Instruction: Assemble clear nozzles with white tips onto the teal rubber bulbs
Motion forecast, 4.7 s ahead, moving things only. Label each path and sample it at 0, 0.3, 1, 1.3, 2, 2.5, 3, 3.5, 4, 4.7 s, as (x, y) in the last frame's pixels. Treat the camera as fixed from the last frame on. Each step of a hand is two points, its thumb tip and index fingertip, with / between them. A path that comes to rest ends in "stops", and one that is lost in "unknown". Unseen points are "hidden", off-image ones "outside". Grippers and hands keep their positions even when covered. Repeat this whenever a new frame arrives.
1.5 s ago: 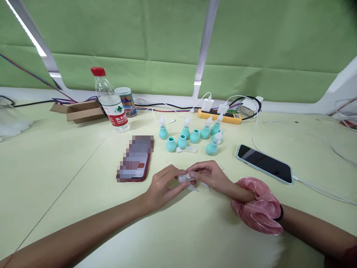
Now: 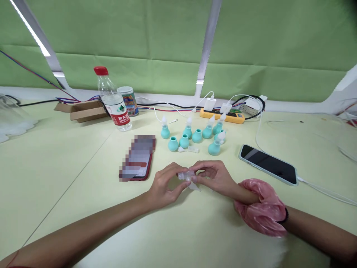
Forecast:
teal rubber bulb: (184, 142) (184, 142) (194, 153) (196, 169) (206, 174) (206, 174) (206, 173) (204, 170) (204, 171) (206, 174)
clear plastic nozzle: (186, 176) (181, 174) (179, 174) (182, 173) (189, 172) (189, 176) (191, 174) (188, 166) (189, 167) (190, 169)
white cone tip: hidden hidden hidden hidden hidden hidden hidden (175, 171) (177, 158) (180, 164)
left hand: (189, 184)/(191, 173) (187, 180)/(186, 171) (182, 177)/(184, 168) (183, 179)/(184, 171) (190, 180)/(189, 169) (188, 181)/(195, 176) (184, 179)/(197, 169) (175, 173)/(175, 173) (178, 164)/(181, 160) (180, 164)/(180, 162)
right hand: (192, 180)/(188, 173) (189, 165)/(186, 158) (196, 159)/(198, 152) (196, 176)/(195, 168) (199, 175)/(198, 169) (198, 180)/(195, 174) (194, 182)/(195, 175) (194, 173)/(195, 167) (193, 174)/(194, 167) (194, 176)/(195, 170)

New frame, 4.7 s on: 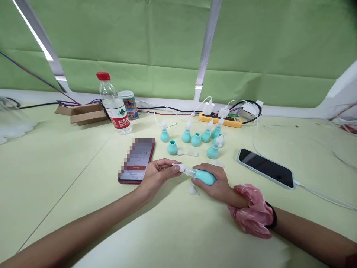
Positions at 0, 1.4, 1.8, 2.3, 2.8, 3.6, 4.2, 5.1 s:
teal rubber bulb: (205, 177) (207, 175) (206, 175) (209, 178) (212, 131) (184, 144) stops
clear plastic nozzle: (189, 172) (191, 176) (190, 177) (193, 178) (208, 117) (186, 134) stops
white cone tip: (180, 167) (182, 173) (182, 175) (183, 175) (205, 106) (187, 128) stops
left hand: (180, 167)/(179, 166) (184, 178)/(188, 171) (184, 180)/(189, 175) (188, 182)/(191, 172) (181, 184)/(186, 172) (173, 176)/(179, 175) (177, 179)/(182, 174) (179, 178)/(180, 176)
right hand: (193, 179)/(194, 173) (195, 183)/(195, 178) (195, 186)/(197, 183) (195, 188)/(196, 184) (203, 123)/(205, 124) (186, 138)/(185, 125) (182, 158)/(179, 154) (195, 161)/(189, 156)

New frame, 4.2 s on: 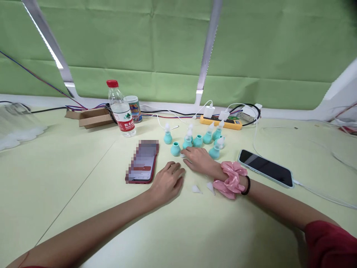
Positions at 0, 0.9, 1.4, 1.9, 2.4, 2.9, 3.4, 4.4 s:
clear plastic nozzle: (196, 153) (196, 152) (189, 159) (194, 172) (191, 171) (190, 169) (190, 168) (193, 168)
left hand: (181, 177)/(186, 173) (183, 176)/(184, 175) (181, 176)/(185, 177) (182, 176)/(186, 173) (182, 174)/(187, 171) (183, 172)/(187, 170) (184, 172)/(187, 168) (183, 173)/(192, 167)
right hand: (186, 158)/(182, 155) (198, 161)/(192, 156) (190, 162)/(186, 156) (191, 174)/(188, 166) (189, 173)/(185, 170) (189, 173)/(181, 167) (189, 172)/(183, 171) (191, 170)/(186, 169)

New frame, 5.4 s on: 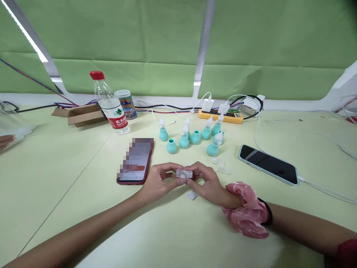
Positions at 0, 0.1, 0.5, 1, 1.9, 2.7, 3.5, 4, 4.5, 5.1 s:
teal rubber bulb: (171, 147) (171, 147) (171, 147) (171, 147) (192, 166) (196, 176) (195, 178) (183, 173) (169, 167) (171, 183)
clear plastic nozzle: (185, 173) (184, 175) (184, 176) (180, 172) (169, 162) (180, 174) (185, 178) (171, 165) (171, 158) (180, 177)
white cone tip: hidden hidden (187, 165) hidden hidden hidden hidden hidden (189, 166) (187, 173)
left hand: (186, 181)/(187, 171) (186, 182)/(186, 172) (186, 183)/(188, 172) (183, 177)/(183, 170) (173, 166)/(171, 161) (187, 179)/(185, 174) (181, 184)/(191, 180) (180, 173)/(178, 167) (174, 164)/(176, 158) (181, 185)/(183, 176)
right hand: (186, 181)/(185, 173) (186, 182)/(185, 175) (186, 182)/(187, 177) (185, 181)/(181, 168) (189, 172)/(193, 162) (193, 178)/(190, 176) (195, 182)/(191, 181) (189, 184)/(184, 163) (191, 168)/(187, 165) (188, 178)/(184, 170)

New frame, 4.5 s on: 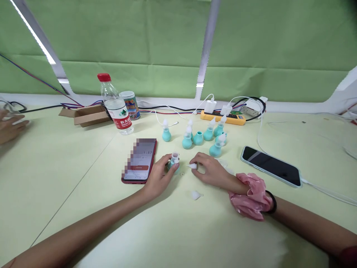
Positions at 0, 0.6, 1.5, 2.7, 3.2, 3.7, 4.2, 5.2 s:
teal rubber bulb: (173, 167) (175, 183) (174, 184) (168, 142) (172, 144) stops
clear plastic nozzle: (175, 158) (184, 176) (183, 176) (167, 133) (170, 135) stops
clear plastic nozzle: (228, 171) (228, 171) (228, 171) (228, 171) (228, 171) hidden hidden (215, 173)
white cone tip: (193, 166) (192, 172) (189, 172) (167, 127) (169, 130) stops
white cone tip: (196, 195) (196, 195) (196, 195) (196, 195) (195, 184) (194, 174) (193, 165) (181, 160)
left hand: (179, 164)/(180, 158) (185, 185)/(187, 175) (185, 182)/(185, 177) (172, 138)/(171, 136) (174, 139)/(172, 136) (176, 147)/(176, 134) (189, 170)/(195, 162) (184, 176)/(188, 178)
right hand: (194, 168)/(190, 166) (193, 177)/(188, 170) (190, 176)/(192, 175) (192, 192)/(186, 180) (192, 196)/(187, 198) (198, 173)/(197, 176) (207, 168)/(207, 168) (210, 170)/(205, 167)

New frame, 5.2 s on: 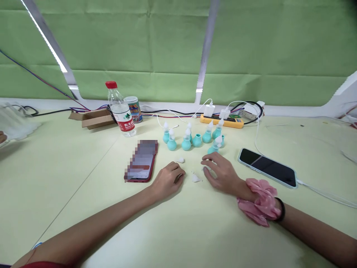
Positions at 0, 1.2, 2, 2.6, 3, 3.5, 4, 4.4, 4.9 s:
clear plastic nozzle: (211, 172) hidden (189, 174) (192, 173) (191, 174) (188, 175) (186, 177) (187, 178) (181, 168)
left hand: (181, 175)/(186, 177) (179, 170)/(183, 169) (185, 176)/(188, 170) (186, 177)/(193, 174) (188, 175)/(189, 175) (191, 181)/(192, 174) (190, 182)/(190, 177) (190, 181)/(192, 177) (185, 174)/(184, 167)
right hand: (205, 169)/(201, 166) (185, 214)/(181, 213) (189, 178)/(187, 174) (191, 176)/(192, 174) (190, 179)/(190, 177) (191, 182)/(189, 178) (191, 184)/(190, 184) (191, 185)/(187, 177) (201, 163)/(197, 148)

